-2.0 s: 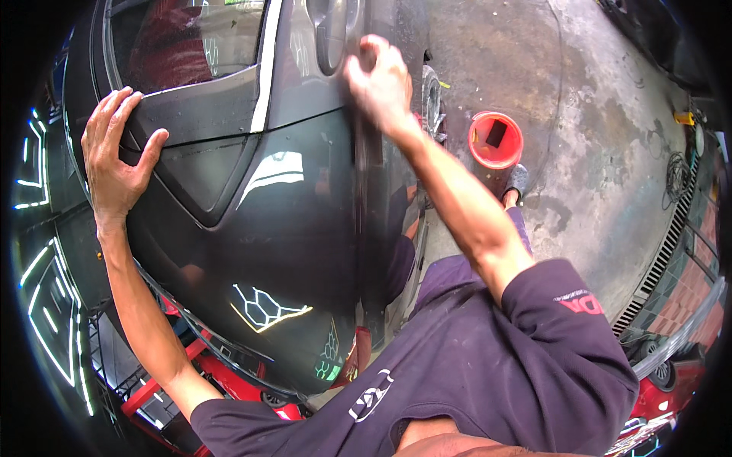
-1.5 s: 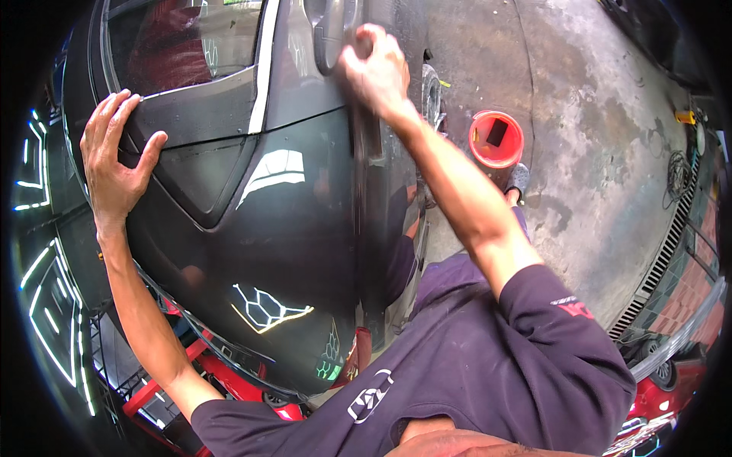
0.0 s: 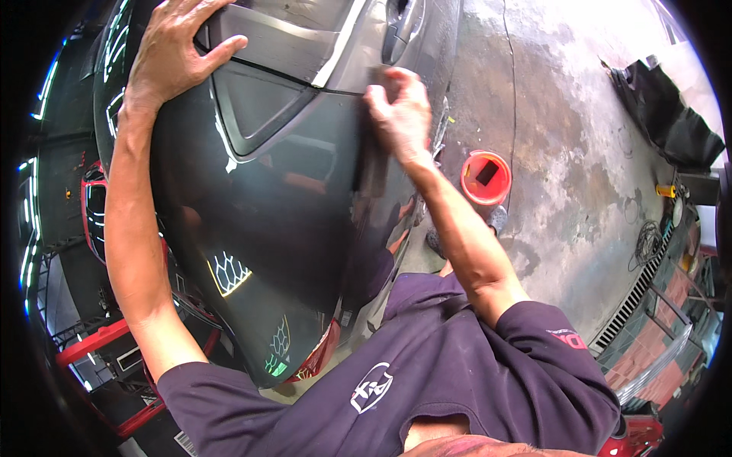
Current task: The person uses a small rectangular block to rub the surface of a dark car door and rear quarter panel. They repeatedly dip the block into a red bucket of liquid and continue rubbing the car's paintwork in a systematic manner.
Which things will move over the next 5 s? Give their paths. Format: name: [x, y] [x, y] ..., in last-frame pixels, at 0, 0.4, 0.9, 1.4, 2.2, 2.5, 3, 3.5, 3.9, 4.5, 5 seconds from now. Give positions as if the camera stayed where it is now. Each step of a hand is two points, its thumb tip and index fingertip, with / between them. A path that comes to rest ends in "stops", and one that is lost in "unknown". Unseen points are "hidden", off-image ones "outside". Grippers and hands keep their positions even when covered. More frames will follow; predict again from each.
long dark sanding block: [376, 131] [386, 140] [344, 143] [377, 142] [389, 125] [384, 112] [390, 131] [407, 84] [396, 140] [397, 148] [416, 168]
small gray sandpaper sheet: [385, 82] [397, 95] [354, 90] [385, 90] [401, 76] [405, 67] [401, 86] [420, 43] [415, 93] [409, 109] [425, 140]
left hand: [219, 44]/outside [224, 39]/outside [218, 41]/outside [221, 36]/outside [212, 43]/[215, 1] [210, 41]/outside [211, 49]/[214, 5] [218, 45]/[222, 2] [244, 27]/outside [411, 158]/[394, 112] [430, 175]/[418, 145]
right hand: [360, 95]/[379, 77] [378, 98]/[397, 84] [347, 97]/[370, 78] [371, 97]/[389, 80] [383, 85]/[403, 73] [391, 72]/[411, 63] [388, 79]/[404, 68] [409, 49]/[424, 41] [400, 100]/[428, 89] [397, 115]/[433, 110] [440, 131]/[434, 127]

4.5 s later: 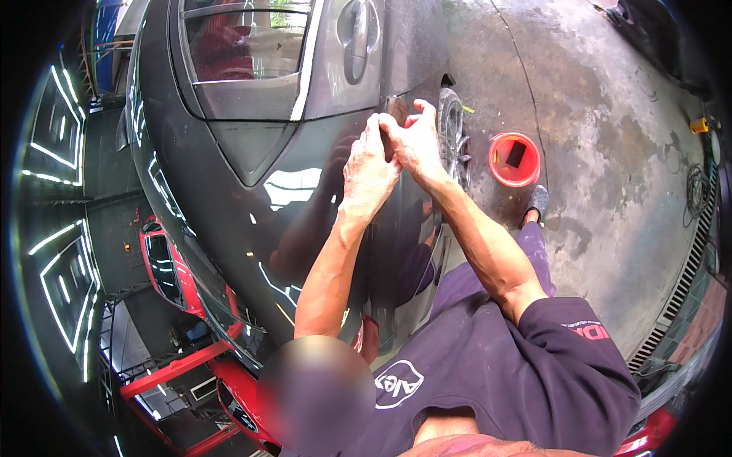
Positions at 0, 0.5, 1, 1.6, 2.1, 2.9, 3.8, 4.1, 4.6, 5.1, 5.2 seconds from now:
long dark sanding block: [391, 149] [409, 165] [404, 173] [397, 194] [404, 185] [432, 176] [513, 197] [513, 185] [513, 187] hidden hidden
small gray sandpaper sheet: [396, 111] [414, 134] [414, 139] [404, 150] [411, 147] [437, 143] [517, 173] [513, 165] [515, 164] [518, 164] [499, 154]
left hand: [404, 154]/[378, 117] [424, 166]/[409, 141] [434, 160]/[401, 137] [424, 158]/[397, 146] [429, 160]/[401, 145] [447, 162]/[430, 147] [516, 176]/[520, 181] [513, 167]/[515, 171] [508, 165]/[499, 169] [509, 159]/[504, 153] [486, 139]/[481, 130]
right hand: [382, 120]/[422, 105] [423, 122]/[424, 121] [415, 129]/[424, 123] [405, 137]/[409, 135] [418, 138]/[417, 135] [438, 144]/[437, 127] [519, 179]/[518, 169] [515, 167]/[516, 161] [515, 172]/[519, 175] [521, 171]/[517, 167] [494, 151]/[489, 149]

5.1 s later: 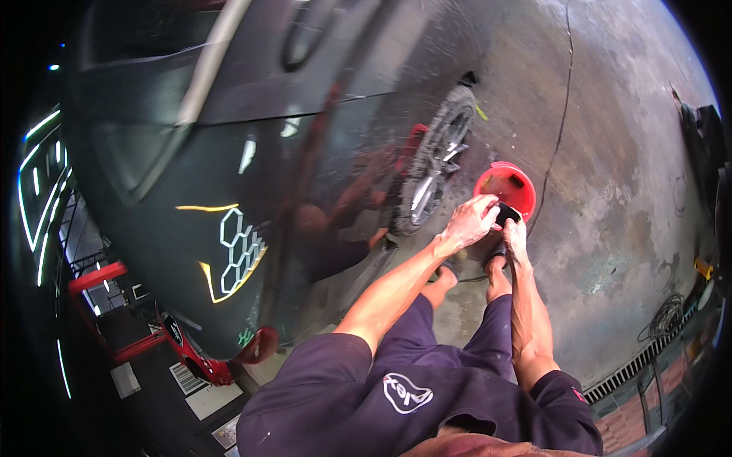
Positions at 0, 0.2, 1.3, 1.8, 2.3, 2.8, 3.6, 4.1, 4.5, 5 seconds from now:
small gray sandpaper sheet: [506, 214] [488, 199] hidden hidden hidden hidden [251, 109] hidden hidden hidden
left hand: [497, 210]/[495, 199] [473, 196]/[474, 179] [86, 112]/[68, 73] [80, 124]/[68, 79] stops
right hand: [506, 218]/[505, 210] [484, 194]/[480, 186] [241, 67]/[284, 25] [240, 85]/[280, 38] [245, 43]/[292, 3] [250, 101]/[275, 51] [251, 143]/[250, 98] [243, 46]/[287, 6] [241, 48]/[284, 7] [240, 81]/[280, 35]

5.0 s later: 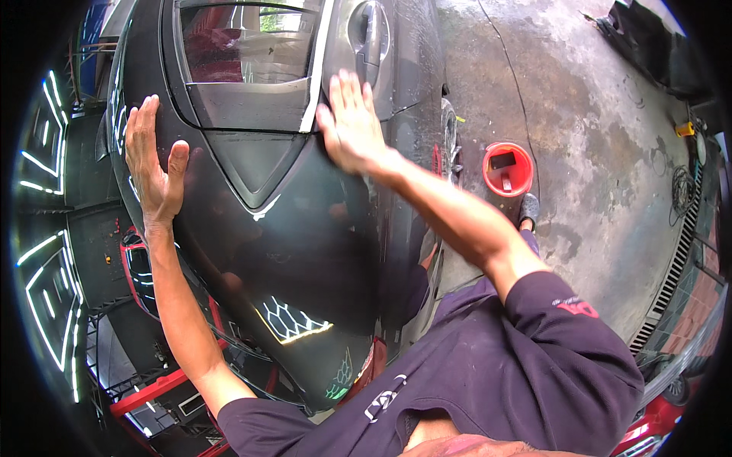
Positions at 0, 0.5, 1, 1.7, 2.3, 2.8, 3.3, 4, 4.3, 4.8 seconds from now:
small gray sandpaper sheet: hidden hidden hidden hidden [337, 108] [336, 76] [333, 121] [334, 105] [334, 95] [336, 80]
right hand: [321, 112]/[338, 78] [321, 80]/[337, 51] [343, 136]/[337, 101] [337, 140]/[332, 108] [328, 136]/[336, 101] [323, 97]/[334, 68] [330, 158]/[329, 122] [331, 132]/[332, 96] [328, 119]/[335, 83] [334, 144]/[343, 104]

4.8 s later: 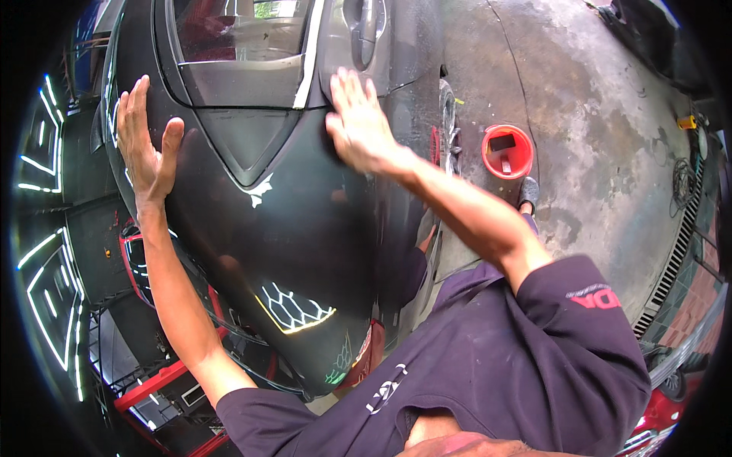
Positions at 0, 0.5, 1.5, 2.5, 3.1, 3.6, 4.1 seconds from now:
small gray sandpaper sheet: [330, 56] [331, 42] hidden hidden [328, 79] [337, 80] hidden
right hand: [328, 120]/[337, 80] [312, 66]/[327, 36] [312, 28]/[332, 3] [308, 56]/[326, 24] [318, 105]/[328, 70] [338, 106]/[334, 71] [325, 114]/[331, 79]

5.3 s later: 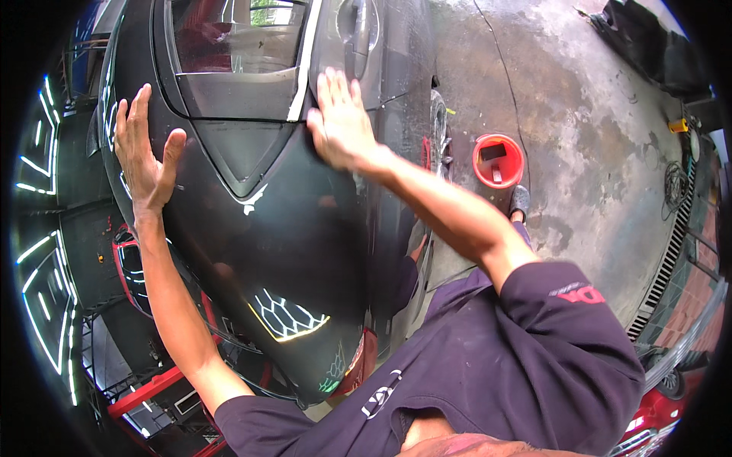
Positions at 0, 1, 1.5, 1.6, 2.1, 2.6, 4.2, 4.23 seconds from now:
right hand: [311, 115]/[325, 78] [316, 43]/[332, 21] [321, 22]/[336, 1] [315, 13]/[330, 0] [330, 19]/[341, 2] [330, 1]/outside [324, 140]/[324, 102] [324, 140]/[324, 101]

